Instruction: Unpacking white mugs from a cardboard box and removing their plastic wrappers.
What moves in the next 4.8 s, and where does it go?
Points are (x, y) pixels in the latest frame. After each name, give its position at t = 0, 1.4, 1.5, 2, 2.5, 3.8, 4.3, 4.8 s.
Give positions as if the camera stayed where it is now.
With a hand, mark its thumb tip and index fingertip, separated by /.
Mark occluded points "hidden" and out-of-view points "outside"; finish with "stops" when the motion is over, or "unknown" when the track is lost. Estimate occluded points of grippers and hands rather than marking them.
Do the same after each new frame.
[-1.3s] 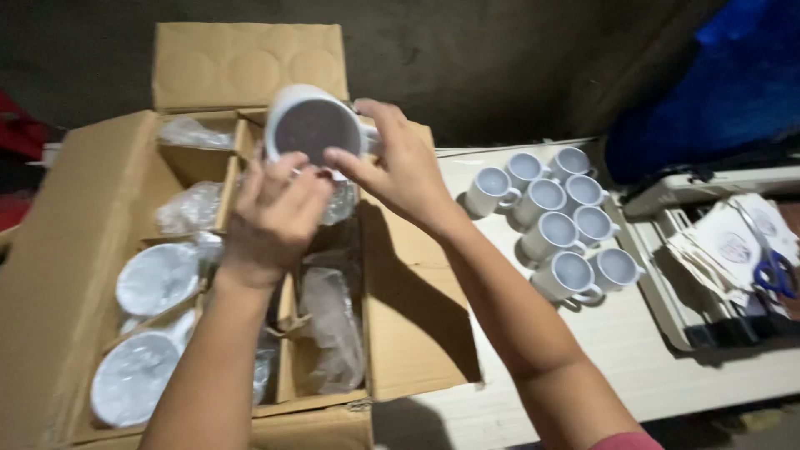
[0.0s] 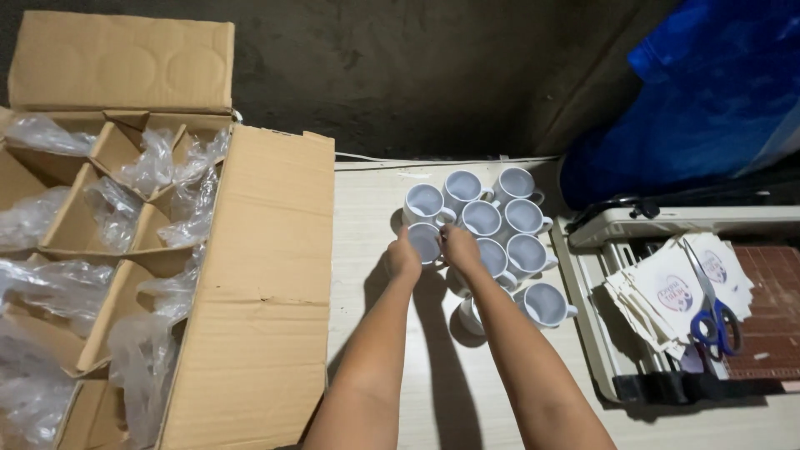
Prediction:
left hand: (411, 244)/(406, 225) outside outside outside outside outside outside outside
right hand: (437, 235)/(442, 232) outside outside (15, 235)/(15, 232) (6, 163)/(11, 168) outside outside outside

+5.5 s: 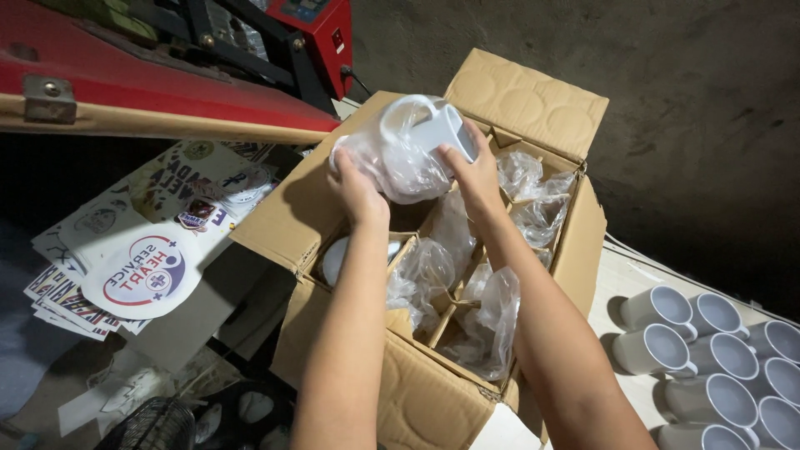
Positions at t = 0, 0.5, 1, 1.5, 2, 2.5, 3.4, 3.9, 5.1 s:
white mug: (425, 143) (460, 129) (484, 122) (473, 128) (474, 140) (601, 180) (682, 395) (666, 385) (671, 414)
white mug: (336, 261) (336, 261) (336, 261) (336, 261) (336, 261) (336, 261) (336, 261) hidden (374, 258)
clear plastic wrapper: (394, 165) (431, 168) (403, 155) (398, 200) (411, 210) stops
clear plastic wrapper: (336, 261) (336, 261) (336, 261) (336, 261) (336, 261) (336, 261) (336, 261) hidden (376, 251)
left hand: (336, 153)/(334, 153) (394, 148)/(401, 154) (391, 159)/(385, 141) (401, 210)/(397, 208) (395, 138)/(420, 129) (529, 197)/(497, 149) (680, 427)/(676, 364) (661, 415)/(662, 357) (389, 198)/(389, 192)
right hand: (444, 148)/(462, 120) (494, 127)/(494, 111) (528, 126)/(499, 118) (517, 127)/(490, 122) (513, 138)/(510, 112) (623, 174)/(568, 162) (678, 385)/(671, 365) (671, 379)/(673, 368) (390, 239)/(400, 239)

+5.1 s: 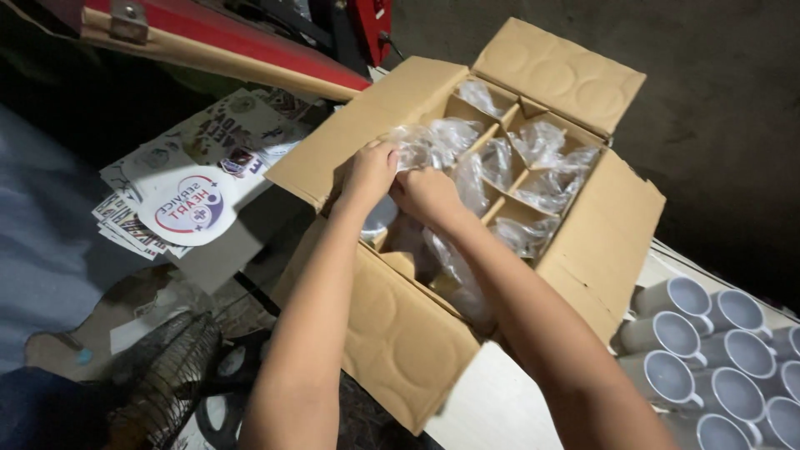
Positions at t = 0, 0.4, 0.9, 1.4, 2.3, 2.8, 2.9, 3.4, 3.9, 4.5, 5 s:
white mug: (379, 215) (378, 215) (434, 128) (453, 136) (467, 152) (470, 148) (472, 149) (486, 151) (538, 138) (556, 130) (531, 126)
clear plastic wrapper: (381, 209) (380, 208) (440, 122) (461, 135) (479, 151) (473, 154) (470, 154) (476, 169) (492, 146) (503, 146) (473, 160)
left hand: (396, 151)/(397, 146) (404, 146)/(400, 145) (403, 91)/(395, 94) (403, 114)/(442, 111) (413, 127)/(457, 126) (438, 139)/(458, 133) (448, 146)/(460, 142) (434, 145)/(442, 129) (443, 137)/(455, 119) (480, 165)/(488, 164) (466, 138)/(469, 125)
right hand: (392, 187)/(403, 190) (390, 197)/(399, 195) (467, 126)/(458, 126) (496, 124)/(505, 131) (511, 141)/(509, 145) (514, 136)/(506, 123) (490, 143)/(502, 118) (512, 154)/(512, 138) (539, 145)/(519, 139) (548, 145)/(521, 137) (522, 144)/(511, 139)

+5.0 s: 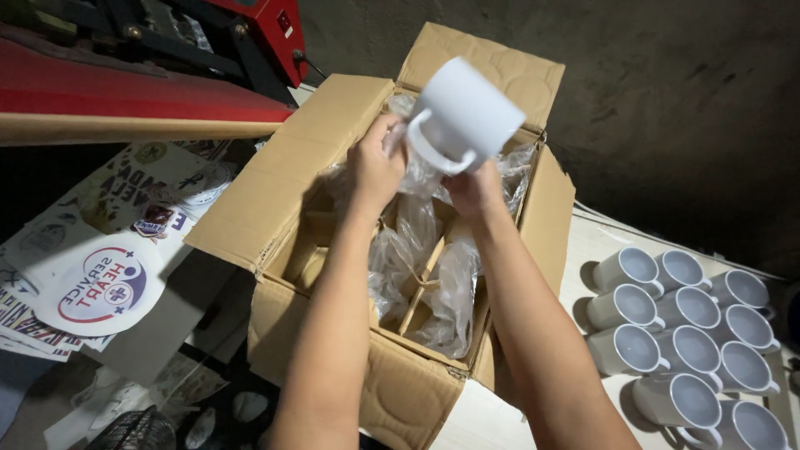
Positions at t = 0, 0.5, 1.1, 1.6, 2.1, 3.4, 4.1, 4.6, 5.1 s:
white mug: (469, 112) (458, 119) (471, 119) (478, 126) (642, 170) (633, 411) (654, 426) (622, 435) (622, 435)
clear plastic wrapper: (415, 162) (362, 219) (334, 267) (309, 281) stops
left hand: (404, 138)/(404, 124) (347, 187)/(342, 189) (350, 256)/(348, 229) (486, 180)/(439, 98) (581, 228)/(552, 121) (592, 387)/(609, 393) (674, 395)/(638, 382) (404, 160)/(399, 163) (351, 172)/(339, 166)
right hand: (463, 135)/(452, 130) (481, 136)/(472, 129) (482, 139)/(475, 135) (485, 141)/(470, 132) (602, 189)/(618, 160) (622, 442)/(631, 380) (637, 438)/(633, 393) (516, 254)/(520, 237) (493, 223)/(518, 209)

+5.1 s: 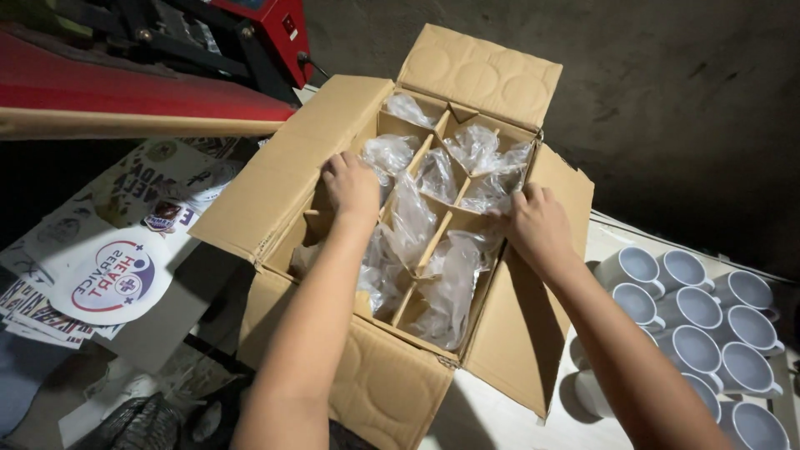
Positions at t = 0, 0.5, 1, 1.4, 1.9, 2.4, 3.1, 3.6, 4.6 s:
clear plastic wrapper: (368, 191) (368, 191) (368, 191) (368, 191) (368, 191) (368, 191) (356, 179) (396, 156) (665, 225)
clear plastic wrapper: (305, 259) (305, 259) (305, 259) (305, 259) (305, 259) (305, 259) (316, 261) (367, 100) (767, 182)
cardboard divider tray: (410, 215) (410, 215) (410, 215) (410, 215) (416, 233) (418, 231) (419, 208) (480, 147) (737, 273)
left hand: (362, 167)/(351, 161) (365, 198)/(361, 202) (394, 207)/(382, 197) (388, 368)/(398, 331) (390, 366)/(402, 354) (404, 365)/(407, 358) (395, 377)/(408, 358) (357, 223)/(382, 214) (592, 239)/(592, 210)
right hand: (495, 213)/(519, 200) (527, 203)/(532, 193) (525, 155)/(533, 130) (520, 153)/(531, 139) (527, 147)/(531, 146) (529, 148)/(528, 142) (565, 107)/(561, 95) (721, 126)/(713, 131) outside

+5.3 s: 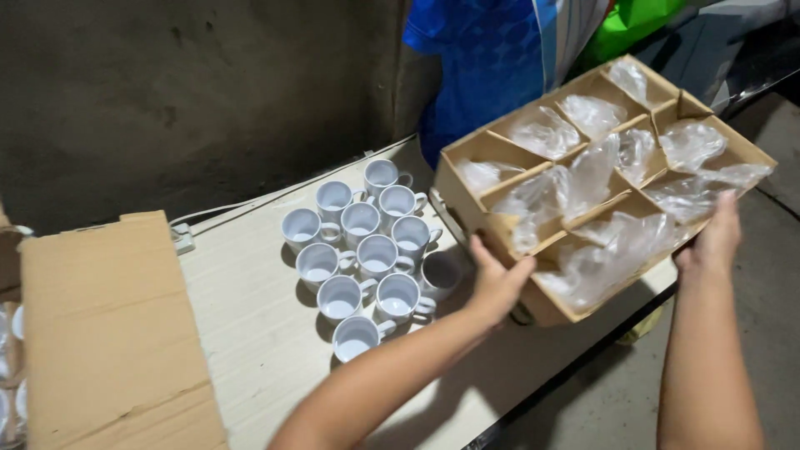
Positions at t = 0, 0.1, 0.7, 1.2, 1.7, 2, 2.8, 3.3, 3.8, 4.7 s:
clear plastic wrapper: (531, 202) (546, 203) (553, 207) (578, 188) hidden hidden hidden hidden hidden hidden
clear plastic wrapper: (485, 174) (498, 176) (508, 185) (528, 167) hidden hidden hidden hidden hidden hidden
white mug in plastic wrapper: hidden hidden hidden hidden (38, 330) (38, 330) (16, 346) (44, 328) (62, 322) (0, 358)
left hand: (529, 260)/(474, 234) (544, 255)/(489, 233) (556, 249)/(500, 232) (545, 244)/(501, 220) (336, 244)/(331, 215) outside outside outside/(4, 449) outside outside
right hand: (725, 194)/(705, 187) (703, 202)/(697, 200) (664, 229)/(670, 210) (673, 215)/(683, 206) (394, 178)/(382, 154) outside (13, 375)/(30, 355) (41, 370)/(54, 350) (66, 354)/(81, 341) outside

